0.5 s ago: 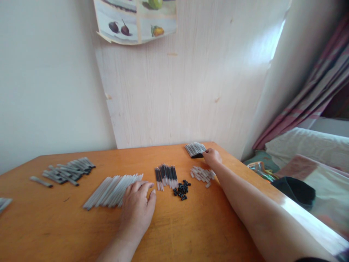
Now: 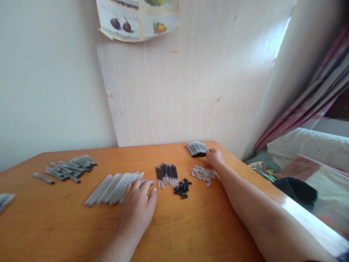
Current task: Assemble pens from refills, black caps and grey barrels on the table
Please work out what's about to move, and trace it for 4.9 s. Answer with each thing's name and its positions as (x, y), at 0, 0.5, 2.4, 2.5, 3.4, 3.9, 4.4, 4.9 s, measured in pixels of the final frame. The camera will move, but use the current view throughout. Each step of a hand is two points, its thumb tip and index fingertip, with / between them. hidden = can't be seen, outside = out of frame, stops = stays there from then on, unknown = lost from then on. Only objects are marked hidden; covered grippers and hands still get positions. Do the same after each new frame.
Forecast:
translucent grey pen barrel: hidden hidden hidden hidden (138, 186) (139, 184) (145, 186) (160, 183)
left hand: (153, 189)/(154, 185) (154, 189)/(154, 185) (154, 188)/(156, 184) (153, 188)/(155, 184) (132, 183)/(134, 181) (137, 192)/(138, 192) (141, 192)/(142, 190) (147, 189)/(148, 190)
right hand: (209, 153)/(207, 155) (208, 153)/(207, 156) (212, 152)/(210, 149) unknown

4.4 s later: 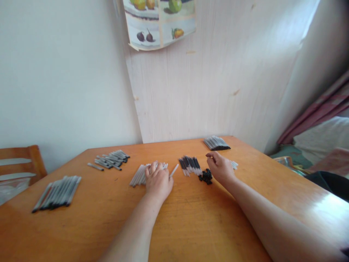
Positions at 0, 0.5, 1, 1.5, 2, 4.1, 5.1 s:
translucent grey pen barrel: (173, 172) (187, 169) (180, 166) (179, 174) (179, 173) (180, 174) (183, 178)
black ink refill: hidden hidden hidden hidden (199, 164) hidden (205, 152)
left hand: (170, 177)/(170, 176) (176, 174)/(177, 176) (183, 169)/(184, 167) (181, 168)/(181, 173) (182, 168)/(182, 174) (183, 169)/(183, 173) (188, 173)/(191, 175)
right hand: (210, 159)/(207, 157) (198, 169)/(192, 158) (191, 173)/(190, 173) (208, 164)/(207, 166) (202, 167)/(204, 168) unknown

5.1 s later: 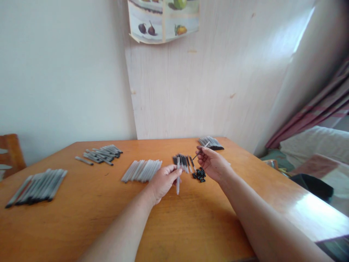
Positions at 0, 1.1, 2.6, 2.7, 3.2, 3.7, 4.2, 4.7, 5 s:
translucent grey pen barrel: (178, 175) (182, 183) stops
black ink refill: (201, 151) (199, 152) (189, 167) (187, 172) hidden hidden hidden hidden hidden
small black end cap: hidden hidden hidden hidden hidden (203, 171) (204, 167) (194, 159) (194, 161)
left hand: (183, 170)/(185, 172) (190, 180)/(191, 181) stops
right hand: (203, 149)/(199, 148) (201, 149)/(198, 148) (195, 154)/(192, 156) (195, 154)/(191, 156) (203, 168)/(202, 168) (208, 177)/(205, 175) (205, 170)/(206, 171) (196, 161)/(195, 162) (196, 164)/(195, 162)

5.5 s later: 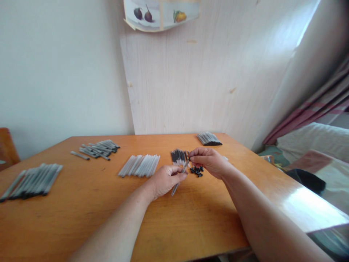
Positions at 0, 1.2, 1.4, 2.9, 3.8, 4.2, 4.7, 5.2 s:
right hand: (192, 160)/(189, 158) (192, 161)/(188, 160) (192, 161)/(188, 161) (194, 151)/(196, 162) (187, 159)/(197, 167) (193, 157)/(191, 161) (189, 159)/(194, 165) (191, 159)/(191, 162)

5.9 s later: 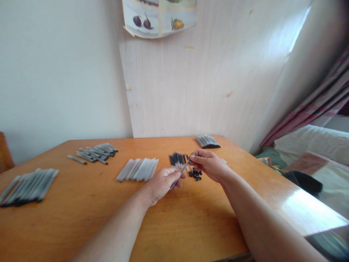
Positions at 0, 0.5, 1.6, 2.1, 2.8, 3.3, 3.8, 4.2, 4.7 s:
translucent grey pen barrel: (181, 173) (180, 172) (176, 162) (175, 162) (168, 161) (159, 158) (161, 159) stops
small black end cap: (190, 159) (190, 159) (181, 150) (180, 150) (164, 144) (146, 148) (147, 150) stops
translucent pen cap: hidden hidden hidden (210, 165) (195, 163) (180, 170) (176, 170) (176, 171) (175, 167)
left hand: (183, 172)/(185, 178) (184, 176)/(181, 179) (178, 169)/(177, 171) (177, 168)/(177, 170) (172, 161)/(171, 163) (165, 158)/(164, 160) (166, 158)/(165, 161) stops
right hand: (192, 157)/(193, 160) (191, 157)/(194, 161) (212, 162)/(211, 164) (212, 166)/(212, 167) (196, 161)/(197, 162) (180, 171)/(183, 169) (177, 173)/(181, 172) (176, 174)/(180, 173) (177, 170)/(178, 171)

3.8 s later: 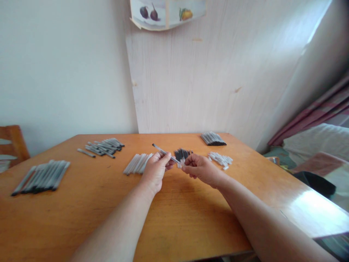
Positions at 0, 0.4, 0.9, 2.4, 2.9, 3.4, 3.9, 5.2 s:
translucent grey pen barrel: (166, 154) (168, 156) (168, 156) (168, 158) (168, 157) (169, 156) (169, 156) (183, 162)
small black end cap: (153, 145) (155, 145) (154, 147) (155, 149) (155, 148) (156, 147) (157, 145) (173, 166)
translucent pen cap: (182, 166) (182, 166) (180, 163) (181, 164) (181, 164) (181, 164) (180, 165) (193, 159)
left hand: (172, 154)/(170, 157) (174, 155)/(172, 158) (174, 155)/(172, 158) (176, 156)/(174, 159) (176, 157)/(174, 159) (177, 156)/(174, 159) (176, 155)/(174, 158) (180, 166)/(181, 165)
right hand: (183, 168)/(187, 168) (181, 169)/(185, 168) (183, 166)/(184, 166) (184, 167)/(185, 168) (184, 167)/(185, 168) (183, 167)/(184, 168) (182, 168)/(183, 169) (195, 158)/(195, 161)

